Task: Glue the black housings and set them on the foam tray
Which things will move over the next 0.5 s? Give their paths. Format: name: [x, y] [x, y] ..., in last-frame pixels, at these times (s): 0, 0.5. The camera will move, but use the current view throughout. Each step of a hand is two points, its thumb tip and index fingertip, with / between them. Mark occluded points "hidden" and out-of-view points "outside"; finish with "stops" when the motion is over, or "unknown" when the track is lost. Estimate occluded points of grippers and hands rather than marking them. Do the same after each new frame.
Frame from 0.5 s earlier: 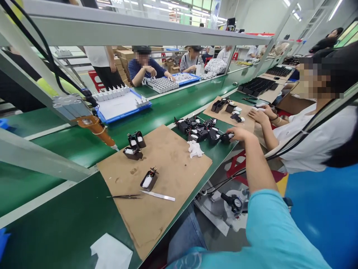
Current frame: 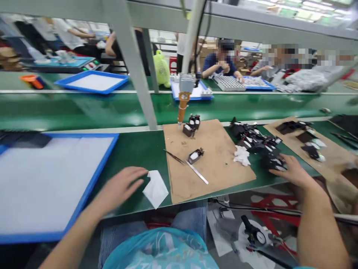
white wiping cloth: [156, 189] [122, 182]
left hand: [140, 181]/[145, 172] [127, 192]/[132, 180]
right hand: [269, 167]/[274, 158] [256, 166]/[267, 148]

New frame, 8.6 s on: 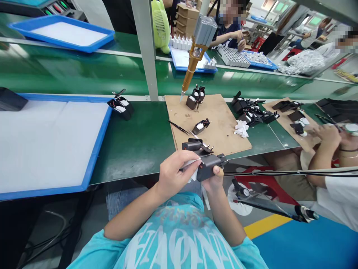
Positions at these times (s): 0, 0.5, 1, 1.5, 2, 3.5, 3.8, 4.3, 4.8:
white wiping cloth: [193, 167] [190, 159] [162, 159] [184, 159] [180, 157] [171, 175] [161, 168] [163, 173] [123, 161]
bunch of black housings: [206, 160] [202, 157] [204, 158] [206, 156] [202, 160] [200, 161] [186, 146] [145, 96] [133, 102]
left hand: [199, 162]/[200, 160] [193, 168]/[194, 162] [167, 158]/[169, 154] [186, 177]/[193, 174] [179, 157]/[181, 154] [170, 166]/[172, 158] [155, 157]/[158, 152] [163, 161]/[167, 160] [112, 149]/[117, 149]
right hand: [211, 163]/[204, 153] [207, 163]/[203, 149] [217, 163]/[209, 148] [221, 162]/[212, 147] [219, 166]/[208, 152] [216, 169]/[204, 150] [185, 157]/[185, 137] [136, 106]/[146, 95] [123, 112]/[134, 100]

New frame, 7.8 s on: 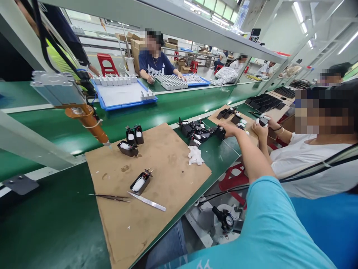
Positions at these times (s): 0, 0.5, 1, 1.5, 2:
bunch of black housings: [222, 132] [233, 132] [140, 209] [114, 240] hidden
right hand: [218, 128]/[218, 125] [235, 131]/[223, 129] [160, 211]/[135, 208] [127, 249]/[112, 240] unknown

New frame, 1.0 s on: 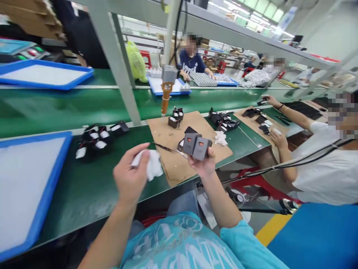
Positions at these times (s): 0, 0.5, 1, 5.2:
white wiping cloth: [150, 163] [168, 170] [168, 163] hidden
bunch of black housings: [196, 144] [189, 148] hidden [117, 133]
left hand: [144, 153]/[142, 148] [168, 179]/[173, 168] [185, 182]/[192, 171] unknown
right hand: [209, 145]/[191, 145] [198, 150]/[184, 151] unknown

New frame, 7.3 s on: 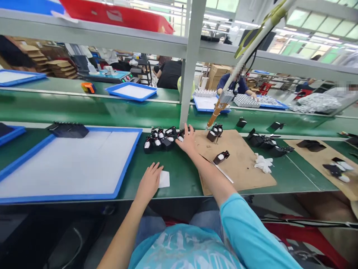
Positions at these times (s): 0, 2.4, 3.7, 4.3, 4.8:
white wiping cloth: [164, 179] [177, 193] [196, 175] [150, 197] [152, 196]
bunch of black housings: [255, 140] [248, 138] [198, 156] [138, 157] [140, 160]
left hand: [158, 174]/[163, 168] [171, 185]/[178, 184] [192, 180]/[199, 179] [145, 185]/[150, 188] [147, 184]/[152, 188]
right hand: [176, 141]/[184, 125] [247, 140]/[247, 132] [199, 153]/[192, 151] [133, 168]/[139, 155] [186, 126]/[189, 123]

